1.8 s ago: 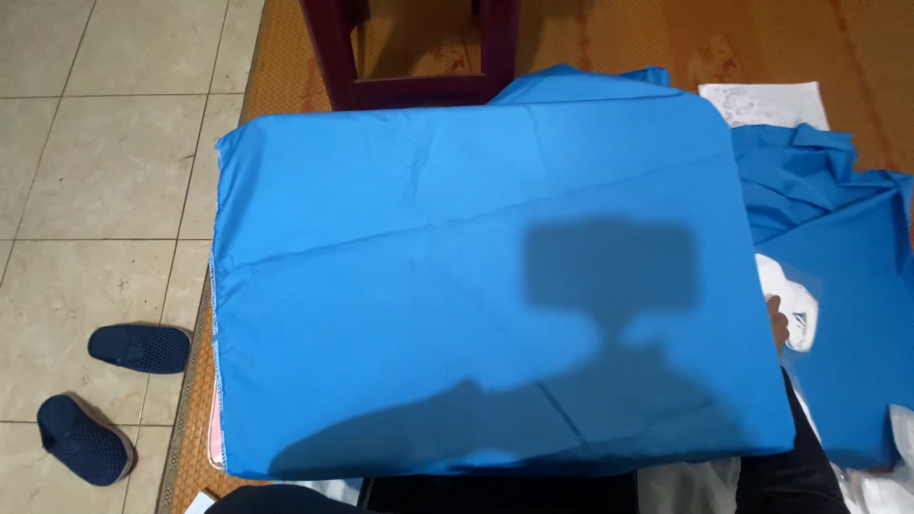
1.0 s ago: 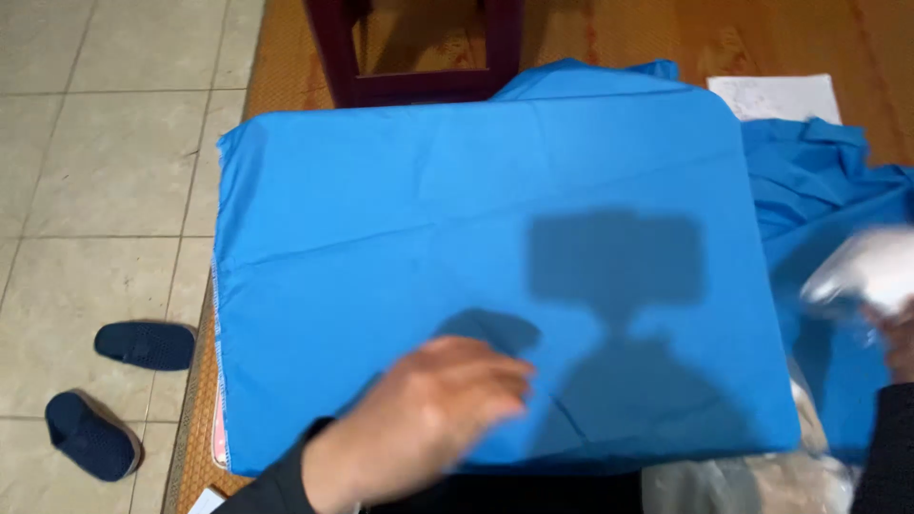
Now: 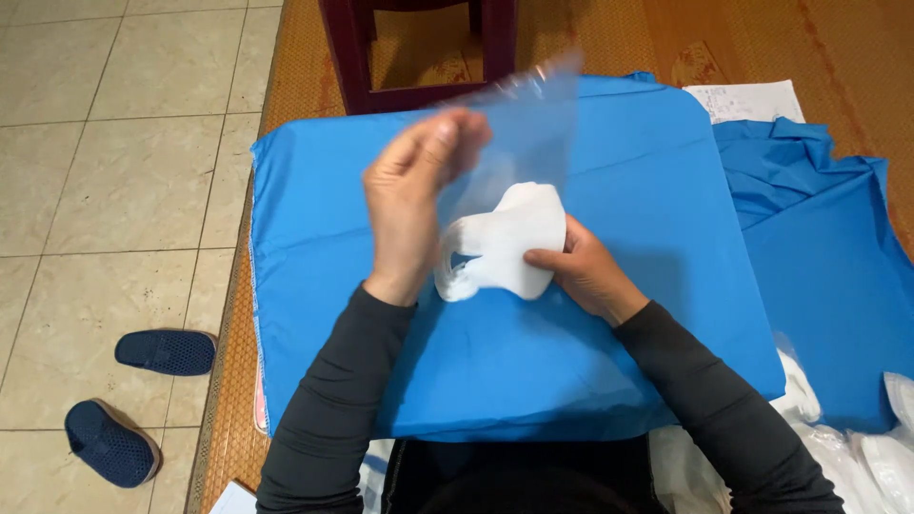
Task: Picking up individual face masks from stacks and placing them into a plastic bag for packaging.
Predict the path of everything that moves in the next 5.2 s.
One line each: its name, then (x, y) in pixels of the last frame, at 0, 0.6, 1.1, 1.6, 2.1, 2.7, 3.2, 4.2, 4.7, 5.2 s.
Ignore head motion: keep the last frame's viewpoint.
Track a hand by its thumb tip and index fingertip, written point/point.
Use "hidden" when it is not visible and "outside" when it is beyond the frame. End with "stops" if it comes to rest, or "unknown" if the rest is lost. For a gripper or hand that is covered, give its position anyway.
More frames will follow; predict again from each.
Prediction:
clear plastic bag: (511, 143) (383, 211) (368, 202) stops
stack of white face masks: (507, 243) (644, 199) (654, 194) stops
white face mask: hidden (651, 194) (671, 176) (536, 213) (519, 221) (525, 219) (525, 219) hidden hidden hidden
white face mask: hidden hidden hidden (659, 186) (659, 186) (659, 186) (666, 175) (527, 216) stops
left hand: (447, 125)/(458, 112) (341, 145)/(325, 134) (508, 245)/(503, 212) (484, 236)/(472, 195) (457, 231)/(463, 219) (468, 224)/(460, 214) (463, 220)/(463, 223) (465, 234)/(466, 214) (471, 231)/(461, 210) (459, 218)/(461, 216)
right hand: (525, 255)/(525, 210) (665, 192)/(681, 166) (701, 173)/(710, 164) (570, 203)/(581, 186) (552, 212)/(552, 211) (674, 187)/(705, 158) (704, 178)/(711, 171) (559, 216)/(555, 190) (604, 199)/(614, 184) (691, 188)/(707, 179)

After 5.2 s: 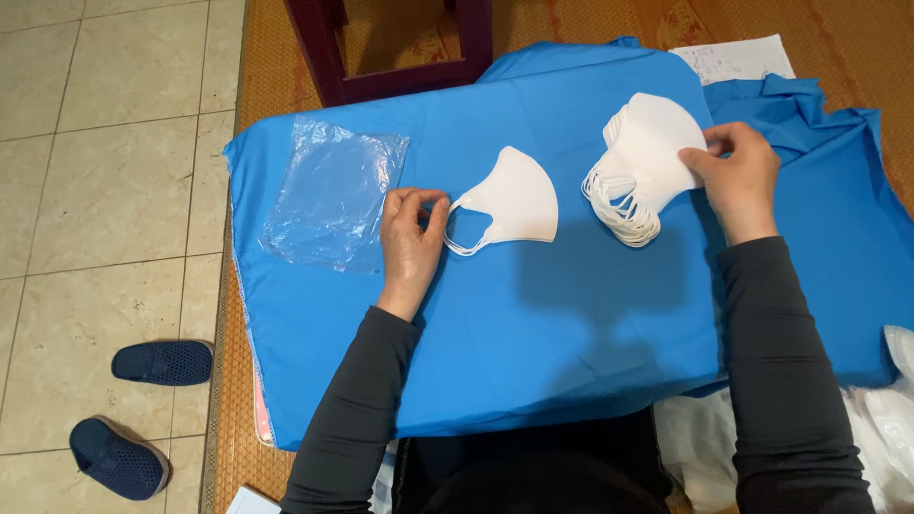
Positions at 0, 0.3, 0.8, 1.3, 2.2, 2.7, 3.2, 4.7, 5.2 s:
white face mask: (657, 147) (665, 142) (530, 183) (511, 195) (513, 197) (513, 197) hidden hidden hidden
white face mask: hidden hidden (657, 152) (657, 152) (652, 152) (673, 145) (543, 181) (514, 198) (514, 198)
left hand: (443, 202)/(445, 199) (448, 204)/(448, 192) (460, 212)/(452, 180) (455, 221)/(451, 194) (448, 207)/(442, 185) (452, 206)/(447, 184) (486, 228)/(470, 178) (452, 205)/(445, 189) (453, 205)/(449, 187)
right hand: (684, 154)/(701, 143) (701, 143)/(708, 136) (571, 196)/(578, 149) (548, 202)/(541, 184) (676, 159)/(695, 143) (721, 137)/(720, 127) (597, 184)/(592, 176) (677, 164)/(699, 141) (705, 141)/(710, 138)

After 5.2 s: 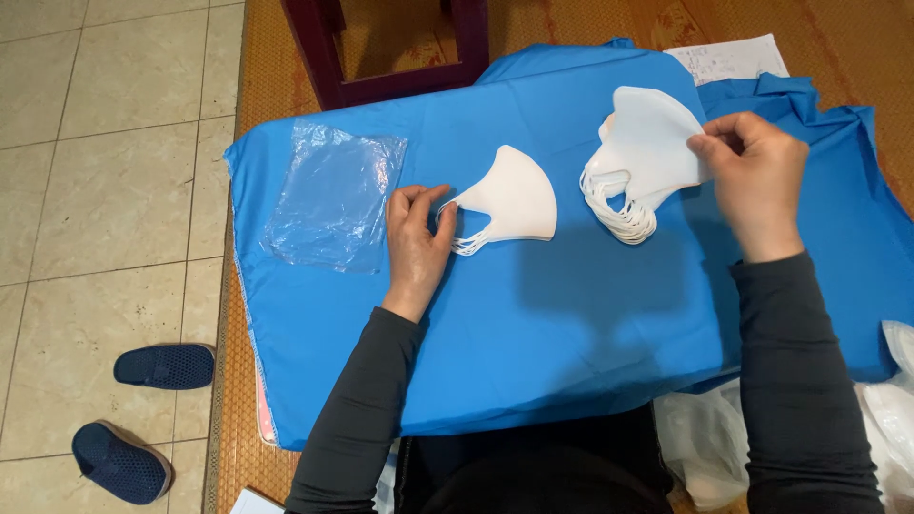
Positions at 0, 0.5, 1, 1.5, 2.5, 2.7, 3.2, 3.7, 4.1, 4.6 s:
white face mask: (657, 143) (662, 149) (560, 177) (511, 194) (511, 195) (511, 195) (511, 195) hidden hidden hidden
white face mask: hidden hidden hidden (653, 157) (646, 155) (657, 148) (639, 141) (518, 183) (510, 195) (512, 195)
left hand: (451, 205)/(446, 187) (454, 207)/(452, 188) (492, 232)/(474, 175) (451, 212)/(448, 192) (452, 208)/(443, 186) (449, 210)/(443, 188) (474, 217)/(459, 167) (452, 210)/(443, 176) (450, 217)/(446, 191) (458, 212)/(442, 188)
right hand: (698, 138)/(704, 135) (699, 151)/(705, 145) (615, 183)/(622, 171) (550, 194)/(545, 167) (664, 164)/(685, 142) (673, 159)/(693, 147) (675, 147)/(676, 138) (557, 183)/(559, 147) (547, 191)/(538, 169) (610, 164)/(619, 144)

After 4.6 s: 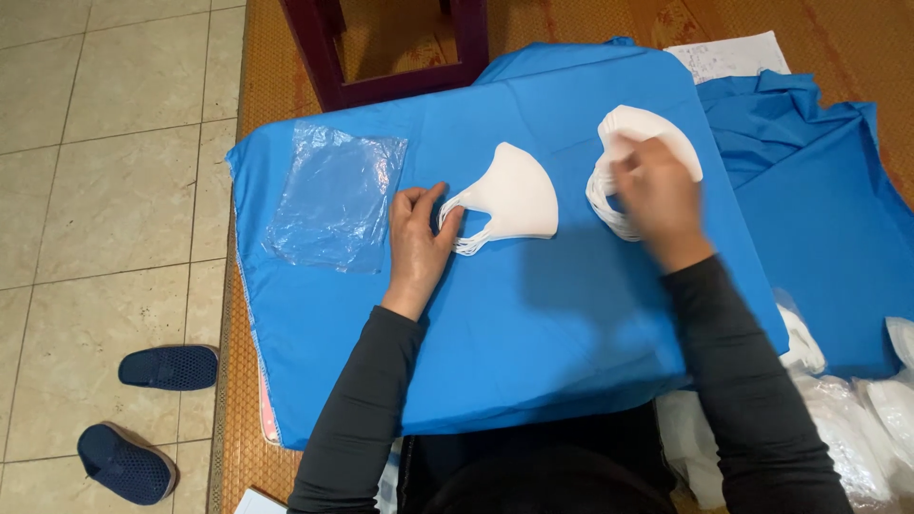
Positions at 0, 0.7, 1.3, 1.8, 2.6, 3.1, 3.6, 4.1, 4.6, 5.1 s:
white face mask: (651, 137) (654, 146) (530, 170) (511, 192) (512, 194) (512, 194) (512, 194) hidden hidden hidden
white face mask: hidden hidden (651, 151) (651, 151) (651, 151) (653, 148) (665, 139) (524, 177) (511, 191) (512, 193)
left hand: (459, 212)/(443, 189) (457, 208)/(443, 184) (469, 219)/(451, 170) (446, 212)/(447, 189) (455, 208)/(440, 182) (453, 209)/(441, 184) (455, 206)/(446, 180) (458, 211)/(447, 173) (449, 219)/(444, 189) (454, 204)/(436, 184)
right hand: (611, 163)/(620, 143) (690, 148)/(699, 144) (577, 184)/(584, 139) (549, 201)/(540, 175) (657, 158)/(686, 124) (687, 143)/(692, 140) (708, 130)/(708, 121) (566, 183)/(565, 147) (550, 193)/(538, 179) (620, 152)/(626, 135)

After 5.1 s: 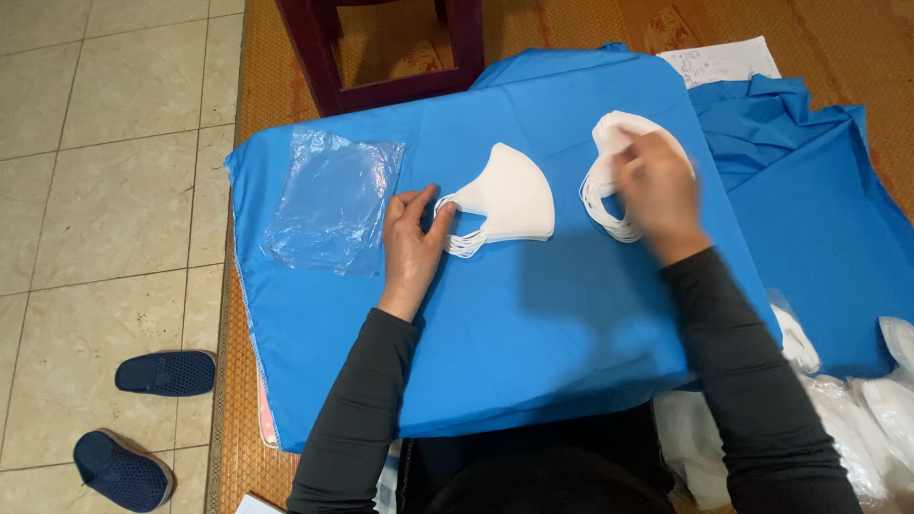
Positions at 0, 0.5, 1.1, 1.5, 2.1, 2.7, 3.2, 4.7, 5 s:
white face mask: (638, 140) (639, 156) (650, 143) (536, 176) (507, 195) (508, 197) (508, 197) hidden hidden
white face mask: hidden hidden hidden (640, 151) (640, 151) (640, 151) (639, 158) (508, 189) (504, 195)
left hand: (452, 207)/(434, 187) (445, 209)/(435, 187) (455, 211)/(440, 180) (483, 233)/(458, 171) (445, 222)/(442, 194) (449, 210)/(437, 187) (448, 212)/(439, 190) (444, 216)/(440, 184) (444, 224)/(442, 196)
right hand: (615, 155)/(620, 138) (667, 159)/(680, 149) (695, 137)/(697, 131) (588, 185)/(590, 151) (542, 200)/(532, 174) (646, 160)/(660, 126) (670, 156)/(678, 147) (550, 194)/(540, 165) (548, 199)/(533, 187)

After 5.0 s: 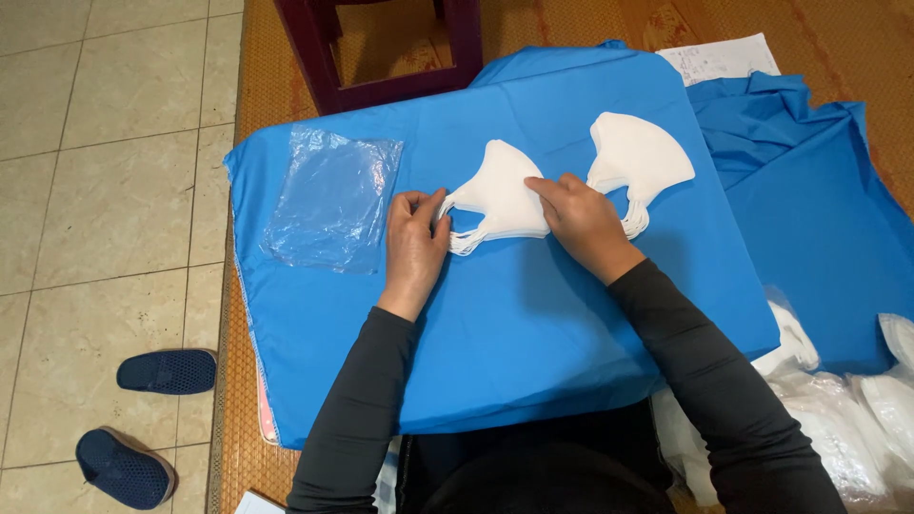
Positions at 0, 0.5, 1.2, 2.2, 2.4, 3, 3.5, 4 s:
white face mask: (644, 154) (644, 154) (653, 145) (505, 185) stops
left hand: (443, 220)/(441, 193) (450, 205)/(435, 180) (450, 209)/(440, 184) (443, 214)/(440, 184) (447, 224)/(442, 191) (453, 210)/(437, 182) (451, 213)/(437, 184) (462, 214)/(453, 177)
right hand: (547, 195)/(532, 183) (657, 159)/(683, 125) (698, 135)/(697, 130) (545, 189)/(540, 165) (540, 192)/(530, 179) (659, 153)/(680, 124) (671, 150)/(684, 145) (668, 139)/(684, 134)

